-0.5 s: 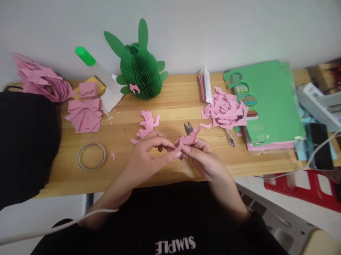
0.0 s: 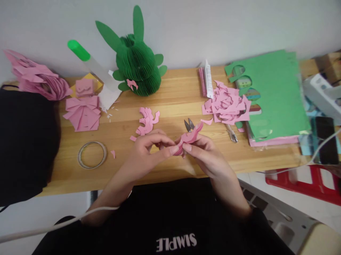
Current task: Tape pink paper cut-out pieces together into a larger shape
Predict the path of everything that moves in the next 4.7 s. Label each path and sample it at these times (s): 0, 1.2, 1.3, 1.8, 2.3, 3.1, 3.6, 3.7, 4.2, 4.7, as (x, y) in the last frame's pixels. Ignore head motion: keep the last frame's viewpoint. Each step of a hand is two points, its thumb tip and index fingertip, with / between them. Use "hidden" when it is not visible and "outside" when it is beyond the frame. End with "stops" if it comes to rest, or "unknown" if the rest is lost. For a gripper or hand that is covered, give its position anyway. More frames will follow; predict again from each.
pink wavy paper cut-out: (187, 139) (190, 143) (190, 144) (189, 146) (188, 144) (184, 142) (183, 143) (182, 146) (180, 143) (181, 137)
left hand: (178, 148)/(178, 151) (182, 158)/(178, 153) (181, 159)/(178, 153) (181, 157)/(177, 154) (178, 152)/(175, 152) (176, 146)/(174, 154) (179, 146)/(174, 158) (175, 142)/(173, 146) (179, 142)/(174, 144) (180, 134)/(177, 140)
right hand: (182, 146)/(181, 144) (183, 153)/(182, 152) (182, 155)/(182, 153) (181, 155)/(181, 156) (178, 156)/(181, 152) (177, 151)/(178, 151) (177, 153)/(176, 153) (178, 155)/(177, 153) (182, 149)/(179, 157) (179, 142)/(176, 155)

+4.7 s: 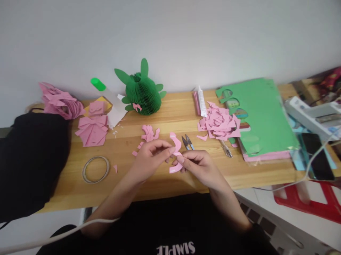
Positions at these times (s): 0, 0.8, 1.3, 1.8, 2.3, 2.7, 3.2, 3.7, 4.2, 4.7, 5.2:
pink wavy paper cut-out: (177, 153) (169, 142) (170, 144) (171, 144) (172, 147) (172, 146) (172, 151) (170, 150) (168, 153) (148, 116) hidden
left hand: (176, 150)/(174, 155) (169, 134)/(169, 139) (168, 132)/(174, 130) (171, 136)/(175, 126) (170, 138)/(174, 127) (168, 138)/(175, 128) (168, 134)/(174, 136) (168, 135)/(172, 141) (172, 133)/(168, 145) unknown
right hand: (176, 158)/(173, 170) (171, 137)/(173, 139) (175, 136)/(174, 136) (180, 140)/(172, 134) (180, 142)/(173, 136) (181, 142)/(175, 137) (178, 142)/(175, 140) (176, 140)/(174, 140) (165, 143)/(171, 151) (139, 139)/(157, 149) unknown

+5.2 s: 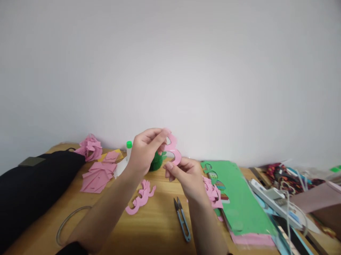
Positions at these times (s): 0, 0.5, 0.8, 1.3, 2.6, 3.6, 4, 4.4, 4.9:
pink wavy paper cut-out: (172, 148) (171, 153) (170, 156) (178, 152) (194, 158) (195, 160) (190, 153) stops
left hand: (169, 131)/(166, 140) (168, 153)/(167, 159) (166, 153)/(166, 157) (169, 160)/(167, 169) (168, 164)/(175, 162) (169, 165)/(175, 164) (141, 158)/(144, 160) (118, 167)/(115, 174) (119, 165)/(117, 168)
right hand: (165, 162)/(166, 174) (172, 167)/(172, 170) (167, 170)/(169, 172) (171, 168)/(171, 170) (177, 170)/(174, 172) (177, 170)/(175, 174) (178, 169)/(178, 171) (179, 168)/(178, 169) (178, 168)/(178, 174)

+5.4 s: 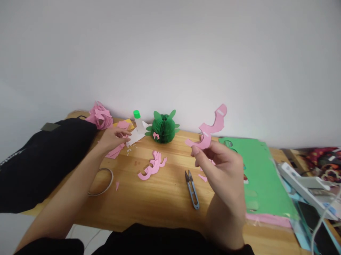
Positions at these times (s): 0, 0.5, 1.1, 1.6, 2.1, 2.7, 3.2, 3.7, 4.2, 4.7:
pink wavy paper cut-out: (208, 130) (188, 136) (189, 141) (192, 137) (194, 139) (195, 139) (195, 139) (194, 140) stops
left hand: (131, 137)/(129, 135) (167, 136)/(168, 142) (182, 137)/(182, 141) (188, 145)/(193, 143) (184, 145)/(192, 143) (184, 145)/(194, 144) (183, 145)/(193, 143) (162, 134)/(166, 134) (125, 141)/(125, 146) (127, 145)/(123, 149)
right hand: (194, 147)/(195, 159) (179, 158)/(185, 169) (189, 150)/(186, 149) (194, 150)/(187, 144) (193, 152)/(187, 146) (195, 153)/(188, 147) (195, 153)/(189, 148) (198, 150)/(193, 149) (198, 151)/(192, 151) (198, 151)/(191, 152)

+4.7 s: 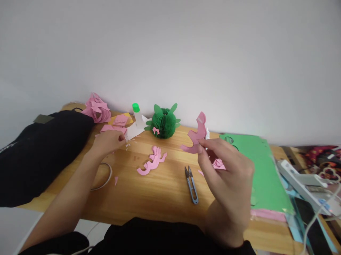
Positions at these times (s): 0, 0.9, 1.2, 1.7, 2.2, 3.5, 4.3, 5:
pink wavy paper cut-out: (196, 137) (184, 154) (185, 158) (190, 152) (191, 154) (180, 170) (173, 186) (172, 182)
thin roll of double-sided tape: (99, 176) (99, 176) (99, 176) (99, 176) (99, 176) (99, 176) (100, 182) (150, 216)
left hand: (125, 139)/(122, 143) (183, 139)/(187, 145) (187, 141)/(194, 147) (189, 143)/(198, 140) (186, 145)/(198, 143) (126, 139)/(125, 140) (106, 187)/(101, 193) (143, 218)/(144, 220)
right hand: (202, 148)/(195, 149) (193, 148)/(189, 145) (193, 147)/(191, 146) (196, 147)/(191, 143) (197, 152)/(191, 149) (180, 162)/(178, 165) (178, 179)/(175, 178) (164, 199)/(162, 181)

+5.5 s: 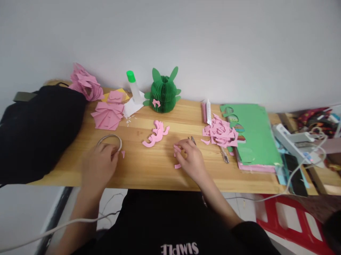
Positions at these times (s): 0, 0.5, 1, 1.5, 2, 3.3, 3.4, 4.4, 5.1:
pink wavy paper cut-out: (176, 154) (176, 154) (176, 154) (178, 157) (181, 155) (188, 144) (188, 144) (189, 145) (192, 142)
pink wavy paper cut-out: (152, 138) (157, 137) (186, 155) (195, 155) (193, 154) (200, 147) stops
left hand: (119, 149)/(119, 150) (147, 145)/(148, 149) (175, 163)/(175, 166) (176, 167)/(178, 166) (175, 167)/(176, 164) (188, 164)/(194, 159) (189, 164)/(194, 159) (188, 166)/(196, 162) (186, 165)/(194, 161)
right hand: (177, 149)/(173, 147) (170, 153)/(167, 154) (186, 159)/(187, 161) (195, 157)/(196, 159) (194, 157)/(194, 158) (200, 151)/(201, 146) (200, 151)/(201, 146) (200, 152)/(201, 148) (199, 153)/(199, 148)

